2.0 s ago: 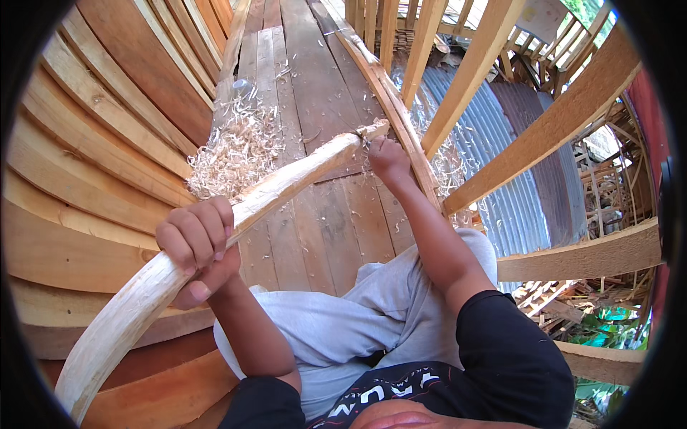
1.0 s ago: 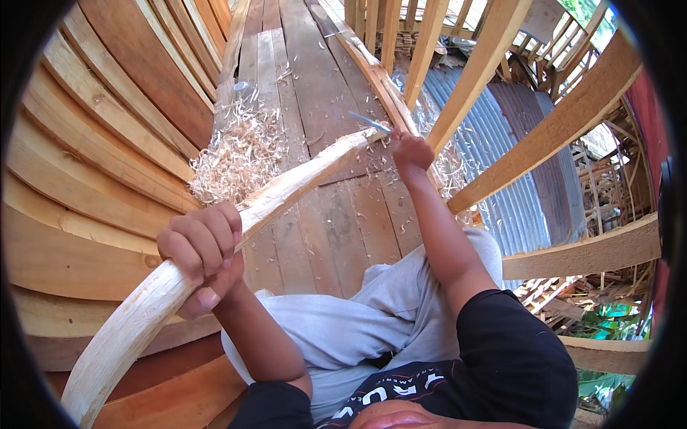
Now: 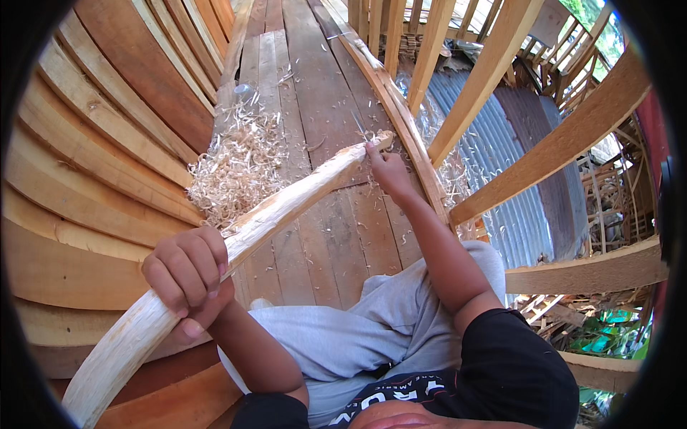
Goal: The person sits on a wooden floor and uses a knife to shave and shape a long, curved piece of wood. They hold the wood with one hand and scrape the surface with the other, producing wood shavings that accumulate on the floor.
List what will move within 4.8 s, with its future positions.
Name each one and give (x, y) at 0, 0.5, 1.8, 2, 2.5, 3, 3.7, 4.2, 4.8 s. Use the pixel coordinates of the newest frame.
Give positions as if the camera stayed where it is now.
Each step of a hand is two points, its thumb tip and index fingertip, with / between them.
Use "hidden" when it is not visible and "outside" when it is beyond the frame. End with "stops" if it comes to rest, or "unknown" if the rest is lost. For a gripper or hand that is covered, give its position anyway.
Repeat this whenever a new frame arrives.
long curved pale piece of wood: (238, 238) (241, 239) (229, 252) (227, 239) (241, 265) (252, 261) (238, 243) (247, 256) (241, 246)
knife: (367, 143) (362, 152) (342, 181) (339, 179) (335, 180) (318, 193) (359, 168) (376, 158) (357, 160)
left hand: (206, 330)/(180, 312) (205, 331)/(180, 314) (158, 285)/(169, 276) (149, 288)/(151, 234) (196, 325)/(181, 300) (214, 318)/(194, 302) (196, 259)/(188, 264) (203, 273)/(196, 277) (190, 265)/(187, 272)
right hand: (368, 145)/(373, 172) (367, 142)/(387, 168) (342, 165)/(356, 202) (343, 163)/(348, 202) (346, 165)/(345, 194) (346, 173)/(347, 197) (363, 162)/(363, 178) (379, 155)/(377, 173) (358, 162)/(361, 179)

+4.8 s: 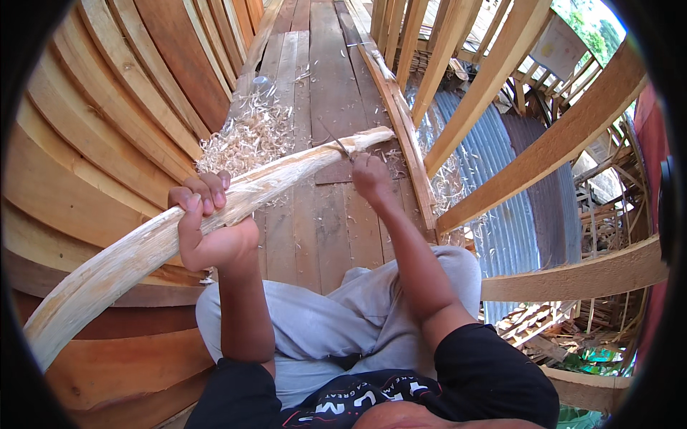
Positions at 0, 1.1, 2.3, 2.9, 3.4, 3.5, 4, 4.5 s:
long curved pale piece of wood: (234, 199) (232, 198) (191, 195) (197, 187) (196, 189) (194, 188) (192, 189) (182, 192)
knife: (346, 151) (327, 163) (273, 236) stops
left hand: (188, 207)/(184, 214) (190, 218)/(186, 214) (109, 290)/(105, 276) (103, 289)/(99, 276) (106, 282)/(100, 270) (106, 277)/(101, 268) (109, 282)/(103, 273) (105, 282)/(99, 276)
right hand: (350, 159)/(351, 176) (336, 149)/(332, 179) (353, 180)/(374, 158) (356, 163)/(372, 155) (336, 172)/(350, 157) (336, 165)/(349, 149) (321, 149)/(344, 146) (336, 144)/(354, 136)

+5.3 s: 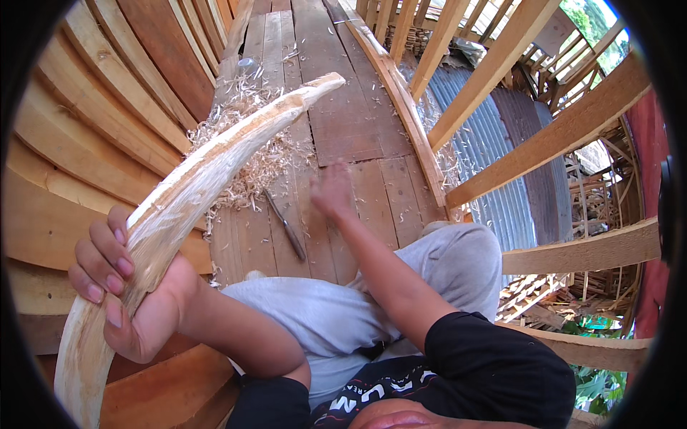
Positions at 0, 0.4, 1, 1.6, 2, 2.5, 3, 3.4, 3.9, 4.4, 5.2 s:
long curved pale piece of wood: (193, 188) (168, 210) (169, 208) (206, 168) (215, 172) (225, 168) (234, 156) (239, 150) (227, 155) (212, 163) (206, 158)
long brown and pale wooden stick: (395, 86) (395, 86) (395, 86) (396, 102) (404, 103) (387, 80) (379, 69) stops
left hand: (118, 314)/(98, 293) (110, 330)/(92, 312) (112, 319)/(94, 305) (114, 298)/(98, 286) (115, 285)/(98, 277) (126, 286)/(106, 274) (139, 263)/(120, 258) (141, 251)/(122, 251) (131, 296)/(111, 284) (130, 296)/(112, 289) (125, 293)/(106, 295)
right hand: (314, 179)/(332, 162) (356, 184)/(385, 180) (320, 184)/(339, 173) (405, 145)/(409, 142) (396, 141)/(401, 134) (395, 110)/(399, 107) (372, 98)/(371, 84) (364, 101)/(368, 93) (358, 112)/(363, 102) (348, 102)/(360, 93) (302, 106)/(300, 100)

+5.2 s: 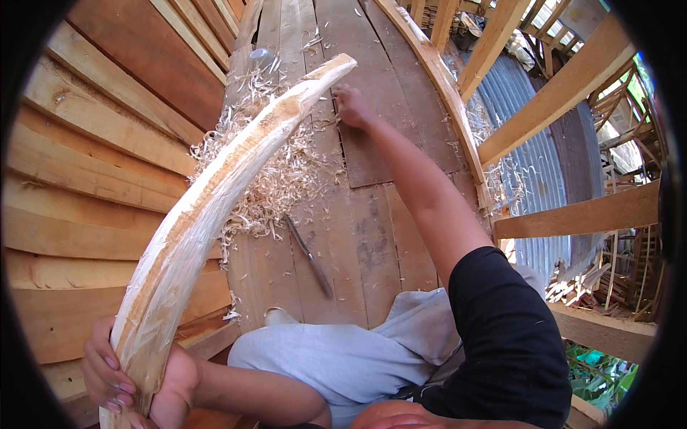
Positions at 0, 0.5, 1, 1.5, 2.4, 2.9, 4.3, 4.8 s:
long curved pale piece of wood: (200, 214) (191, 236) (197, 242) (196, 252) (185, 287) (178, 294) (195, 279) (181, 301)
long brown and pale wooden stick: (444, 84) (444, 84) (444, 84) (447, 77) (453, 69) (447, 86) stops
left hand: (137, 414)/(119, 403) (144, 425)/(121, 404) (140, 421)/(122, 402) (136, 413)/(121, 392) outside/(118, 405) outside/(115, 407) outside/(114, 408) outside/(118, 415)
right hand: (338, 99)/(335, 91) (404, 104)/(424, 100) (355, 119)/(359, 108) (445, 148)/(443, 143) (459, 108)/(456, 104) (423, 133)/(423, 123) (364, 166)/(362, 146) (380, 179)/(424, 174)

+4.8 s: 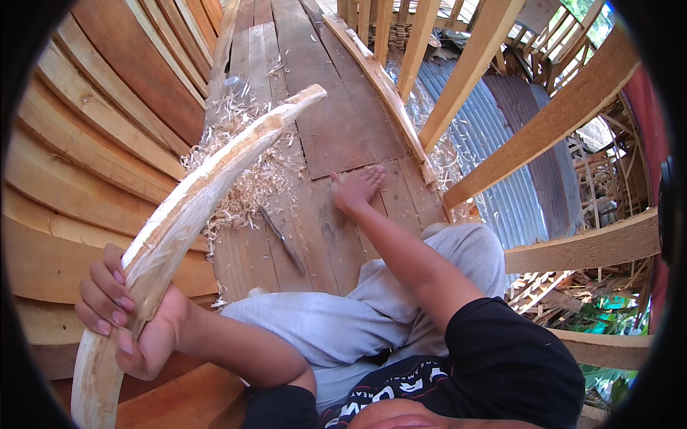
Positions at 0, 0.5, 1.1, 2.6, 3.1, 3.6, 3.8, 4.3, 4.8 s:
long curved pale piece of wood: (187, 208) (176, 217) (173, 222) (179, 230) (179, 231) (170, 241) (166, 241) (168, 226) (168, 221)
left hand: (122, 336)/(108, 325) (117, 341)/(104, 329) (116, 341)/(100, 329) (116, 342)/(99, 332) (117, 348)/(98, 334) (121, 353)/(102, 339) (119, 350)/(99, 337) (109, 355)/(95, 341) (107, 348)/(95, 337)
right hand: (336, 174)/(374, 165) (306, 181)/(325, 176) (287, 215)/(288, 197) (386, 196)/(413, 201) (306, 217)/(324, 192) (304, 234)/(297, 211) (340, 252)/(316, 246) (328, 208)/(306, 200) (321, 252)/(295, 244)

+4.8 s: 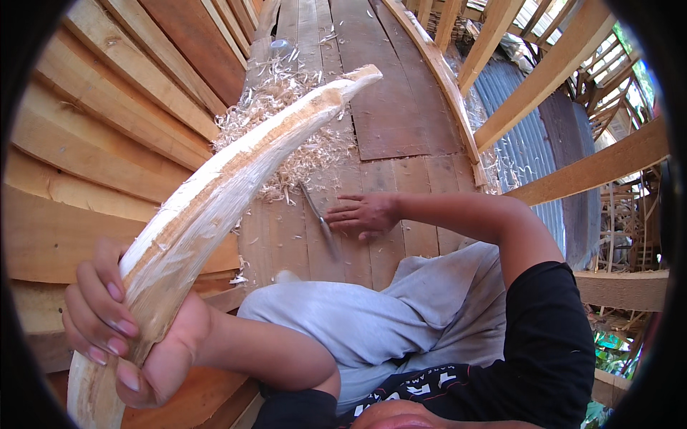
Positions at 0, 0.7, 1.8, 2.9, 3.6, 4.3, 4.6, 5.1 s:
long curved pale piece of wood: (204, 204) (208, 201) (179, 243) (414, 255) (322, 254) (379, 207) (336, 186) (339, 185)
knife: (320, 220) (320, 220) (329, 224) (420, 115) (412, 116) (463, 109) (453, 104) (435, 87)
left hand: (121, 376)/(103, 351) (127, 367)/(107, 343) (142, 318)/(119, 300) (360, 352)/(307, 352) (228, 381)/(194, 315) (341, 294)/(309, 244) (254, 300)/(207, 243) (290, 274)/(267, 243)
right hand: (358, 240)/(331, 227) (327, 181)/(306, 168) (324, 232)/(341, 233) (425, 124)/(422, 127) (413, 128)/(415, 126) (442, 102)/(433, 114) (432, 96)/(426, 108) (423, 100)/(421, 104)

